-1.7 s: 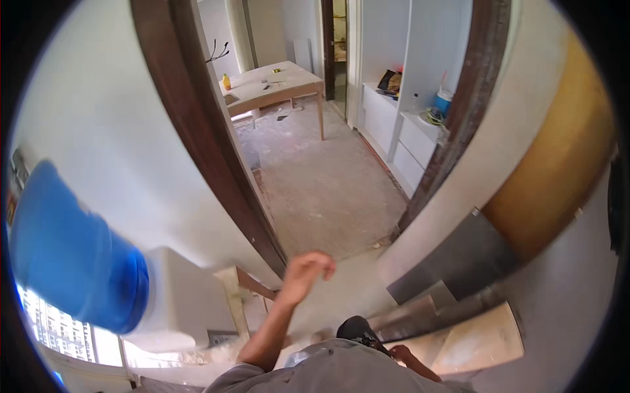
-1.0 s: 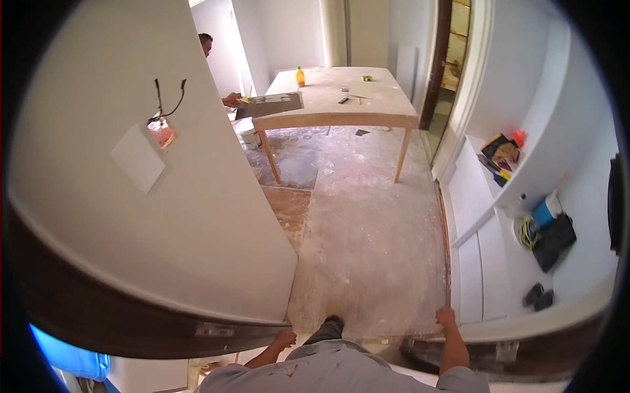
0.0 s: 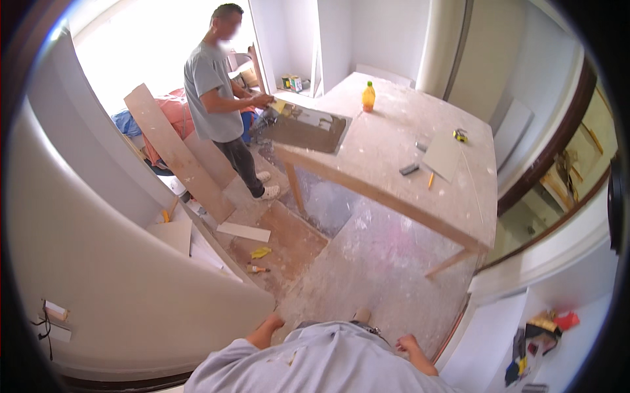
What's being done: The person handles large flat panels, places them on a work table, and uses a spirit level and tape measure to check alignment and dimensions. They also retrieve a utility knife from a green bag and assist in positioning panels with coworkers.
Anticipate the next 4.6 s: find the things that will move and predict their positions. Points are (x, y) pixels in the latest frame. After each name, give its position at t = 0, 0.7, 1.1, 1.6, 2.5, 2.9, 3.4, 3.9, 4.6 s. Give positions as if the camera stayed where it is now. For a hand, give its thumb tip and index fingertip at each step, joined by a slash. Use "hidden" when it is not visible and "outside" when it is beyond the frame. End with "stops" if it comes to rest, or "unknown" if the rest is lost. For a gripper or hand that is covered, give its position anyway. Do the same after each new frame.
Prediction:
left hand: (282, 317)/(282, 320) (309, 210)/(309, 214) (304, 191)/(304, 196) (284, 229)/(282, 233) (278, 260)/(275, 264) (284, 241)/(282, 245) (280, 254)/(278, 257) (279, 247)/(276, 251) (288, 250)/(286, 255)
right hand: (397, 341)/(396, 344) (359, 254)/(360, 254) (348, 226)/(351, 228) (364, 243)/(367, 246) (370, 244)/(372, 246) (363, 244)/(366, 246) (367, 250)/(370, 254) (365, 247)/(368, 251) (356, 186)/(355, 182)

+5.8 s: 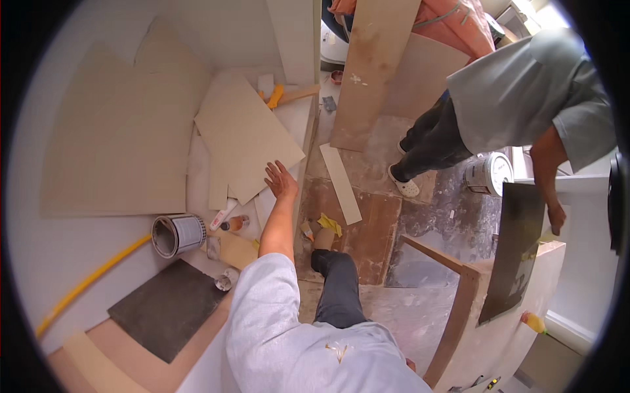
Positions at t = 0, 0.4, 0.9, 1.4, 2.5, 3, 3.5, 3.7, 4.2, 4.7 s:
small beige laminate sheet with dark grey back: (245, 133) (243, 133) (206, 97) (234, 188) outside hidden hidden hidden hidden hidden
left hand: (288, 181)/(277, 163) (275, 175)/(268, 161) (193, 103)/(193, 98) unknown
right hand: (398, 364)/(399, 362) (410, 337)/(410, 335) (407, 326)/(406, 322) (417, 327)/(418, 316) outside outside outside outside outside outside

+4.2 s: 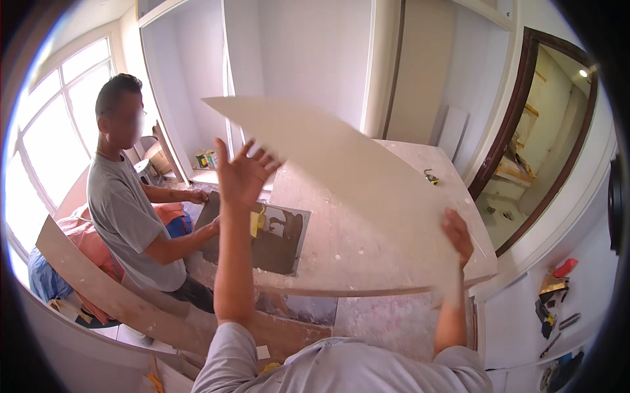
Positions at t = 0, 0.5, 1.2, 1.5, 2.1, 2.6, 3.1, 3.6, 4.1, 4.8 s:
small beige laminate sheet with dark grey back: (354, 182) (331, 181) (362, 200) (388, 161) (462, 51) (426, 96) (401, 156) (377, 192) (423, 220) (421, 230)
left hand: (220, 140)/(258, 129) (279, 186)/(286, 180) (283, 225)/(260, 202) (343, 233)/(329, 197) (320, 268)/(310, 247) (306, 263)/(295, 244) (306, 266)/(296, 249) (319, 264)/(326, 262) (350, 279)/(351, 277) (357, 288)/(353, 283)
right hand: (440, 237)/(441, 224) (383, 283)/(385, 256) (410, 251)/(411, 243) (436, 215)/(437, 204) (498, 86)/(500, 87) (494, 149)/(491, 143) (461, 210)/(459, 200) (439, 240)/(429, 229) (457, 254)/(444, 245) (450, 265)/(436, 255)

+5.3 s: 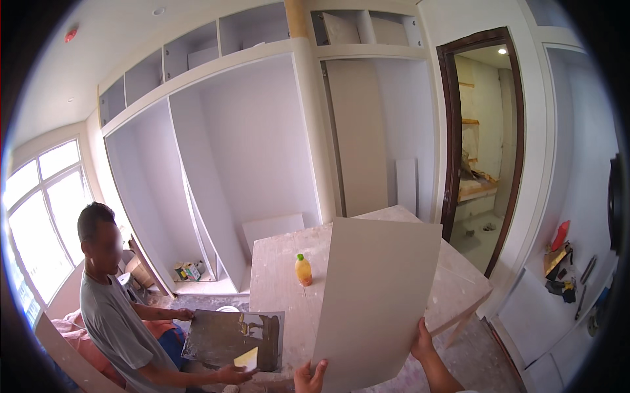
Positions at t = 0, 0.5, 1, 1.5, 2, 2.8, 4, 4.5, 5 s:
small beige laminate sheet with dark grey back: (377, 300) (380, 298) (403, 300) (392, 305) (393, 304) (384, 305) (392, 295) (326, 327) (312, 323)
left hand: (325, 364)/(322, 359) (330, 364)/(327, 363) (345, 365)/(339, 364) (344, 364)/(340, 364) (344, 363)/(340, 363) (345, 362)/(341, 361) (336, 362)/(333, 365) (280, 363)/(289, 370) (294, 375)/(294, 374)

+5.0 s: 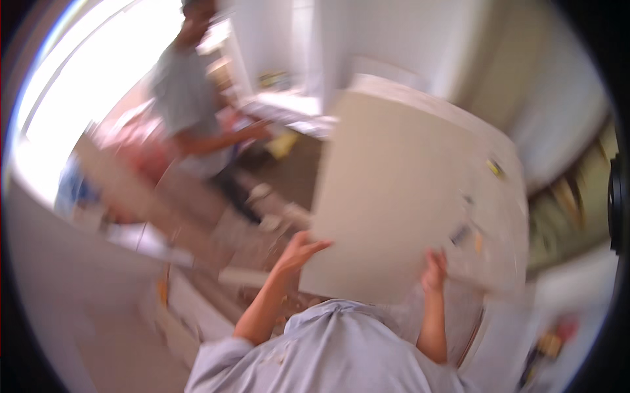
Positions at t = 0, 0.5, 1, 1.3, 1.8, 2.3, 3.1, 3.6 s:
small beige laminate sheet with dark grey back: (382, 196) (239, 256) (237, 300) (219, 303) (156, 323) (170, 330) stops
large notched beige laminate sheet: (132, 376) (132, 376) (132, 376) (132, 376) (132, 376) (137, 381) (120, 377) (93, 374)
left hand: (329, 244)/(330, 241) (236, 310)/(241, 303) (223, 323)/(229, 322) (204, 319)/(210, 319) outside outside unknown
right hand: (428, 251)/(435, 244) (322, 260)/(318, 254) (273, 282)/(270, 278) (234, 290)/(233, 283) (166, 315)/(166, 312) (184, 336)/(185, 329) (276, 285)/(278, 284) (301, 277)/(302, 277)

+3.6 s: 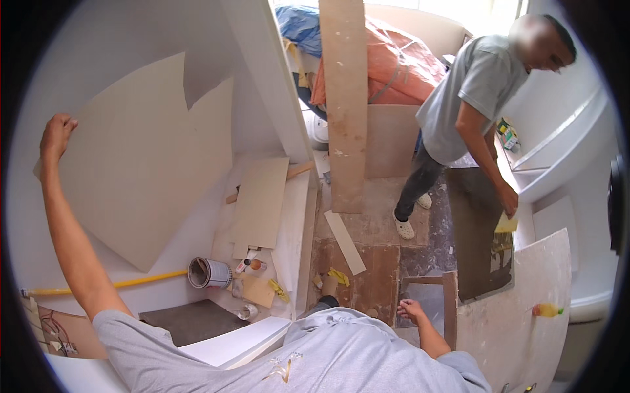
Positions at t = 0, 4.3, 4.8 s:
large notched beige laminate sheet: (138, 162) (446, 246) outside
right hand: (400, 302)/(399, 302) (396, 355)/(400, 354) outside

